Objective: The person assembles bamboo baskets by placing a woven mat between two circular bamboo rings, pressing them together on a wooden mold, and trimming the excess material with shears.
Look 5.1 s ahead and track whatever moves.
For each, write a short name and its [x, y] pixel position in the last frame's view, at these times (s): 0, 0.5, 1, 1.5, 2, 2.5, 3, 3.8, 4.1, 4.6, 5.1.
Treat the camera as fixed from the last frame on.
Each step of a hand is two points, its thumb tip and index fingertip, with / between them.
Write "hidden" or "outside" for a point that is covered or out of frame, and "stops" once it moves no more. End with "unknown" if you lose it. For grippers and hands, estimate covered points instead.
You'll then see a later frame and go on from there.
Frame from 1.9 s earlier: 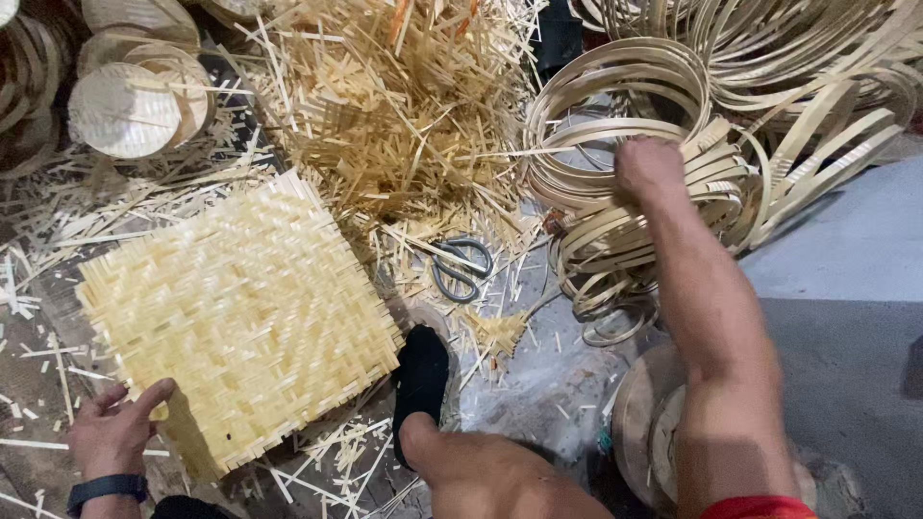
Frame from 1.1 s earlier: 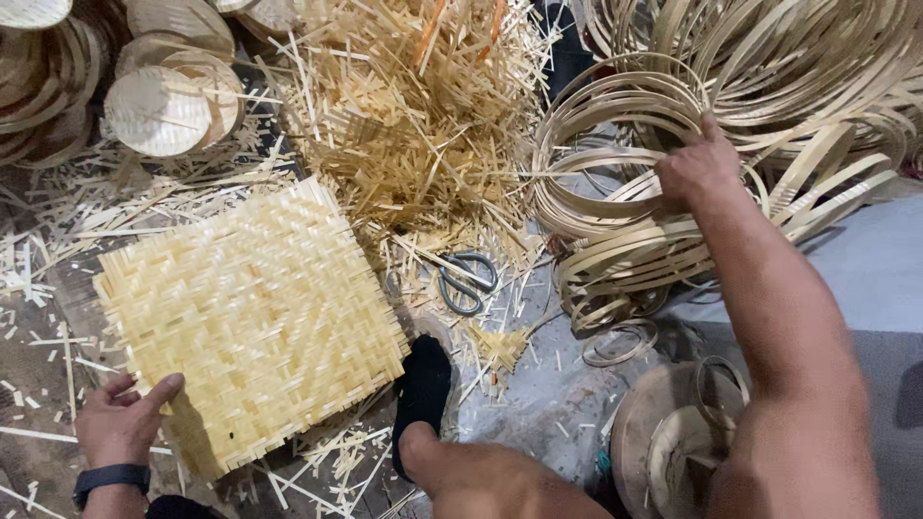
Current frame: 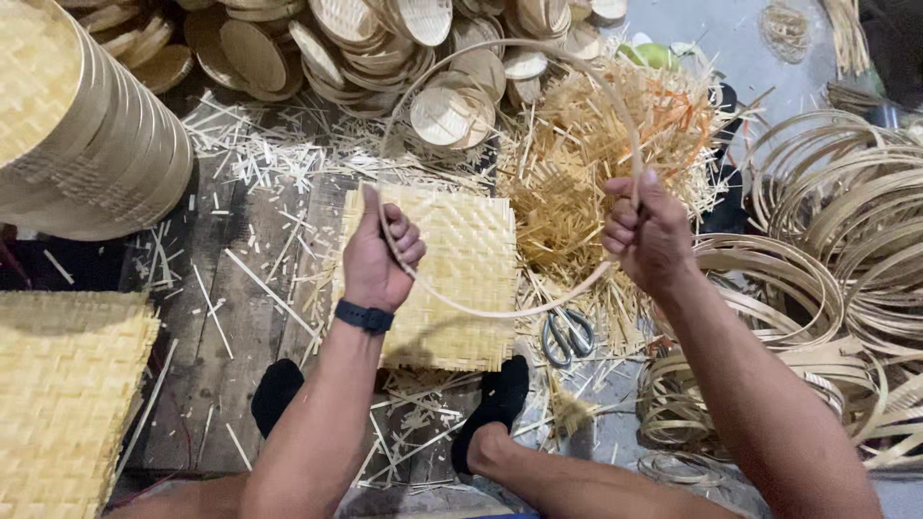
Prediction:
woven bamboo mat: [433, 278] [433, 278] [433, 278] [433, 278] [433, 278] [433, 278] [433, 278] [433, 278] [433, 278] [433, 278] [418, 259]
bamboo ring: [511, 176] [480, 177] [472, 231] [471, 265] [450, 197] [446, 202] [412, 264] [412, 273] [412, 272] [407, 271] [416, 251]
left hand: [358, 192]/[393, 216] [348, 182]/[367, 200] [354, 186]/[363, 211] [392, 165]/[379, 197] [320, 212]/[347, 225] [334, 229]/[353, 249] [333, 270]/[328, 265] [335, 289]/[328, 274] [335, 285]/[330, 271] [332, 282]/[324, 270] [418, 192]/[419, 191]
right hand: [654, 169]/[616, 190] [626, 192]/[593, 221] [609, 200]/[582, 228] [588, 192]/[582, 229] [579, 205]/[551, 221] [558, 221]/[535, 228] [486, 274]/[492, 263] [487, 276]/[493, 273] [485, 277]/[488, 277] [475, 277]/[485, 262] [375, 330]/[376, 296]

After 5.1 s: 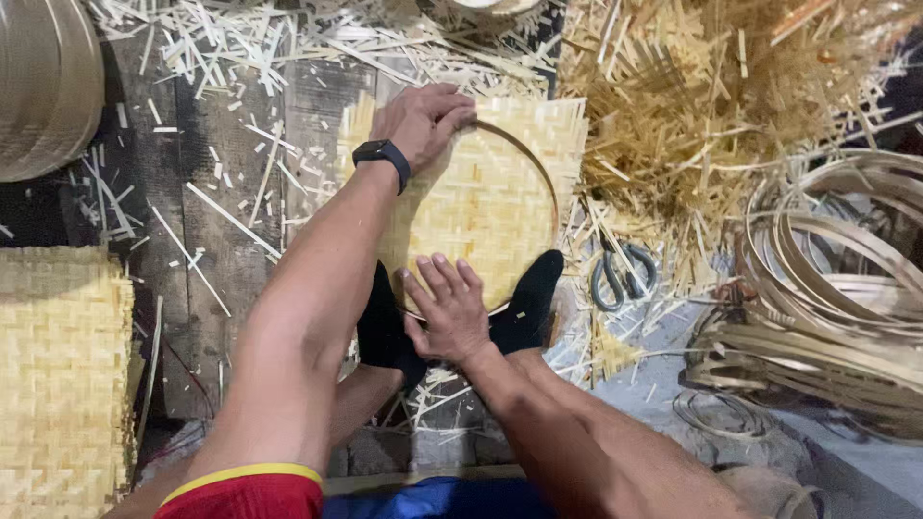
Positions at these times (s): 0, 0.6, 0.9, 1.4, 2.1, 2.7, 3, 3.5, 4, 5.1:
woven bamboo mat: [464, 209] [456, 218] [454, 220] [454, 229] [458, 231] [466, 244] [466, 244] [458, 210] [456, 258] [456, 275]
bamboo ring: [461, 219] [454, 217] [454, 217] [457, 228] [460, 232] [467, 252] [467, 252] [459, 212] [457, 259] [457, 276]
round wooden mold: hidden hidden hidden hidden hidden hidden hidden [451, 235] [455, 253] [452, 270]
metal shears: [619, 267] [619, 267] [619, 267] [619, 267] [619, 267] [619, 267] [619, 267] [619, 267] [619, 267] [603, 287]
left hand: [468, 110]/[470, 101] [470, 102]/[449, 126] [474, 105]/[447, 132] [461, 98]/[447, 112] [361, 154]/[364, 202] [323, 199]/[303, 198] [324, 200]/[319, 207] [284, 193]/[296, 205] [399, 225]/[350, 205] [523, 256]/[461, 206]
right hand: [408, 313]/[407, 272] [501, 118]/[504, 138] [535, 150]/[531, 174] [530, 143]/[553, 140] [388, 137]/[424, 138] [711, 324]/[723, 315] [565, 275]/[572, 265] [614, 226]/[570, 219] [527, 239]/[549, 218] [602, 316]/[624, 292]

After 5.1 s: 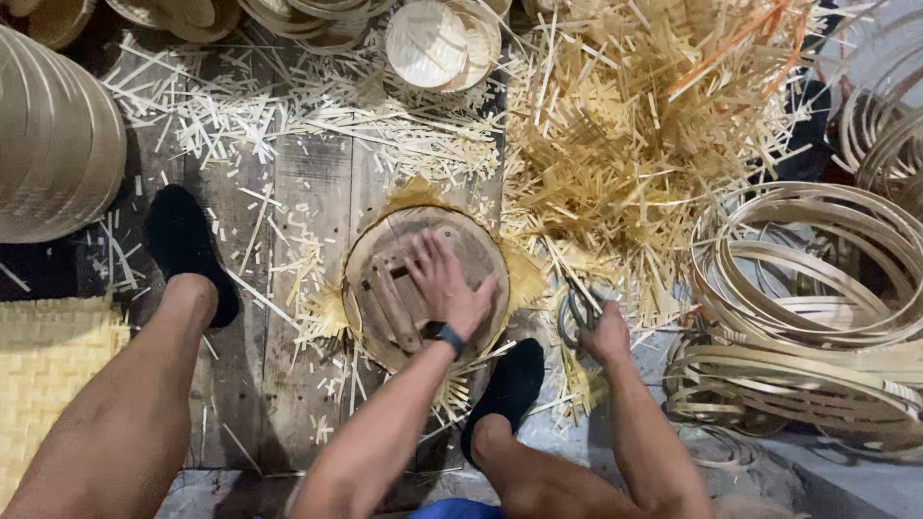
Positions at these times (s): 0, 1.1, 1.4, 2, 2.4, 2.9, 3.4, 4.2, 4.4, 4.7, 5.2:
metal shears: [580, 307] [606, 356] [607, 273] [529, 279] [527, 272] [538, 265] [541, 261] [511, 247] [535, 263] [522, 251] [530, 256]
left hand: [492, 274]/[429, 230] [480, 301]/[478, 242] [481, 302]/[478, 242] [474, 305]/[471, 241] [462, 308]/[471, 250] [451, 327]/[482, 276] [460, 333]/[458, 271] [468, 333]/[455, 270] [449, 351]/[457, 285] [441, 354]/[456, 287] [410, 348]/[448, 304]
right hand: [582, 334]/[601, 310] [600, 370]/[618, 369] [592, 278]/[611, 294] [534, 295]/[553, 283] [534, 286]/[551, 285] [544, 282]/[566, 270] [555, 272]/[566, 263] [529, 261]/[544, 254] [544, 279]/[564, 267] [529, 267]/[547, 267] [543, 272]/[553, 254]

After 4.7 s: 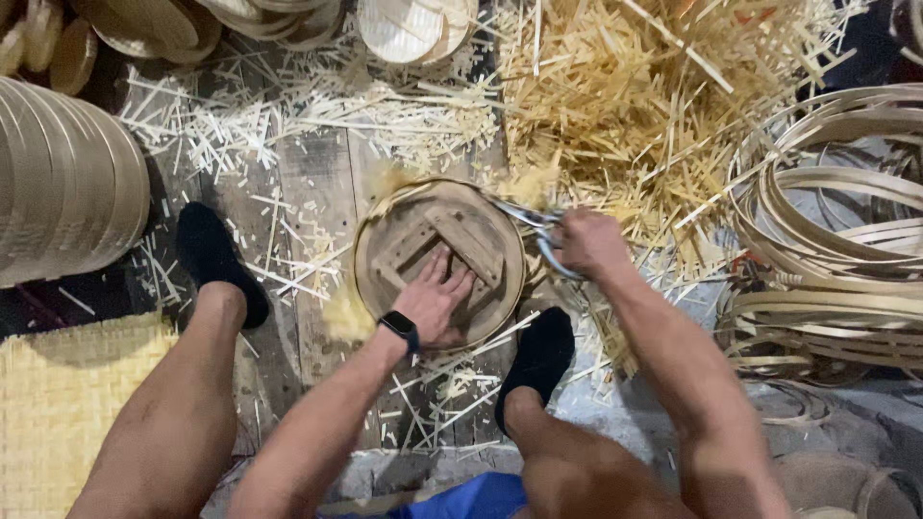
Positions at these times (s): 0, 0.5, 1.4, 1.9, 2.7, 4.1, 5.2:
metal shears: [542, 225] [551, 229] [519, 226] [536, 230] [509, 217] [542, 238] [608, 220]
left hand: [463, 339]/[471, 270] [433, 335]/[467, 288] [473, 307]/[469, 238] [452, 323]/[481, 262] [491, 306]/[456, 249] [429, 339]/[469, 288] [488, 195]/[478, 188]
right hand: [549, 242]/[570, 239] [564, 245]/[575, 225] [540, 241]/[559, 238] [542, 240]/[562, 233] [553, 229]/[553, 205] [556, 246]/[578, 236] [524, 280]/[526, 280]

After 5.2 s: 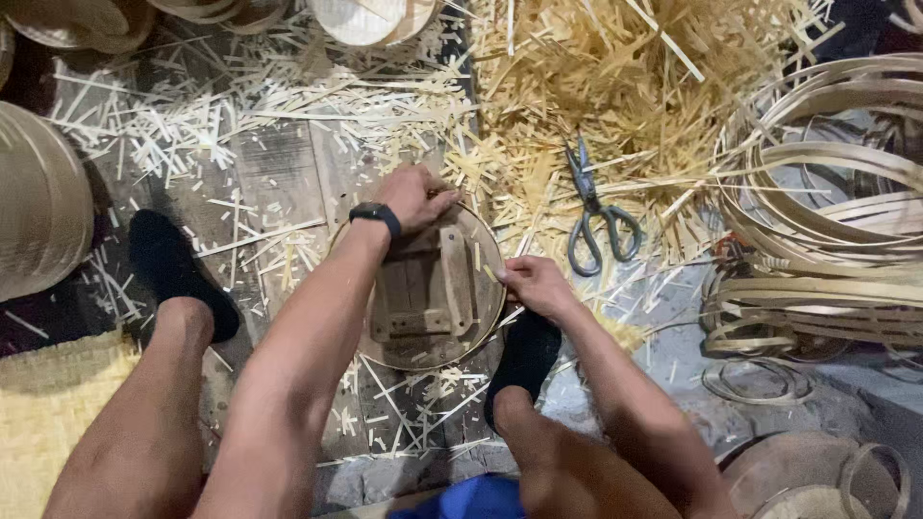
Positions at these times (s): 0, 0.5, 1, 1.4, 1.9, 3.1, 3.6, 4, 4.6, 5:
woven bamboo mat: hidden hidden hidden hidden hidden [348, 226] [8, 235] [10, 239] [3, 274] [18, 275]
bamboo ring: [418, 281] [413, 285] [403, 281] [405, 275] [406, 240] [348, 226] [8, 235] [10, 239] [3, 273] [18, 275]
round wooden mold: [420, 283] [414, 286] [392, 285] [389, 281] [380, 252] [319, 382] [366, 343] [330, 408] stops
left hand: [457, 193]/[446, 186] [453, 202]/[444, 199] [327, 240]/[325, 240] [331, 313]/[334, 315] [389, 317]/[377, 320] [336, 302]/[313, 259] outside outside outside outside
right hand: [502, 275]/[504, 274] [495, 273]/[499, 276] [489, 289]/[490, 287] [490, 282]/[491, 286] [486, 276]/[489, 275] [529, 286]/[491, 239] [457, 360]/[444, 363] [442, 248]/[446, 242] [376, 203]/[366, 189] [374, 205]/[353, 185]

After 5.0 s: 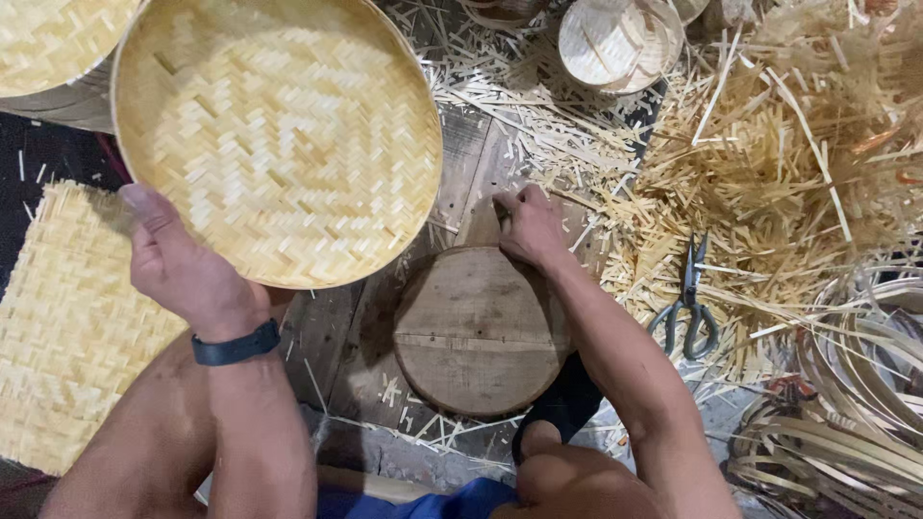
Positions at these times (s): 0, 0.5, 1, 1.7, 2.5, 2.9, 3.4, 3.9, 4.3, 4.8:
woven bamboo mat: [277, 134] [250, 130] [452, 278] [487, 263] [118, 50] outside outside [19, 6] stops
bamboo ring: [277, 134] [250, 130] [452, 278] [487, 263] [184, 115] outside outside [20, 10] stops
round wooden mold: [480, 330] [480, 330] [480, 330] [480, 330] [480, 330] [480, 330] [480, 330] [493, 347] [502, 349] [500, 338]
left hand: [129, 196]/[179, 165] [105, 205]/[147, 165] [352, 217]/[360, 242] [537, 357]/[543, 326] [74, 68]/[84, 66] [49, 59]/[61, 30] [109, 87]/[119, 60] [236, 292]/[185, 246] [223, 369]/[187, 340] [174, 378]/[167, 368]
right hand: [509, 216]/[498, 191] [526, 217]/[520, 208] [575, 257]/[549, 268] [601, 351]/[579, 339] [590, 374]/[587, 378] [593, 358]/[588, 363] [592, 359]/[590, 361] [574, 353]/[572, 369] [587, 325]/[594, 320] [552, 350]/[555, 342]

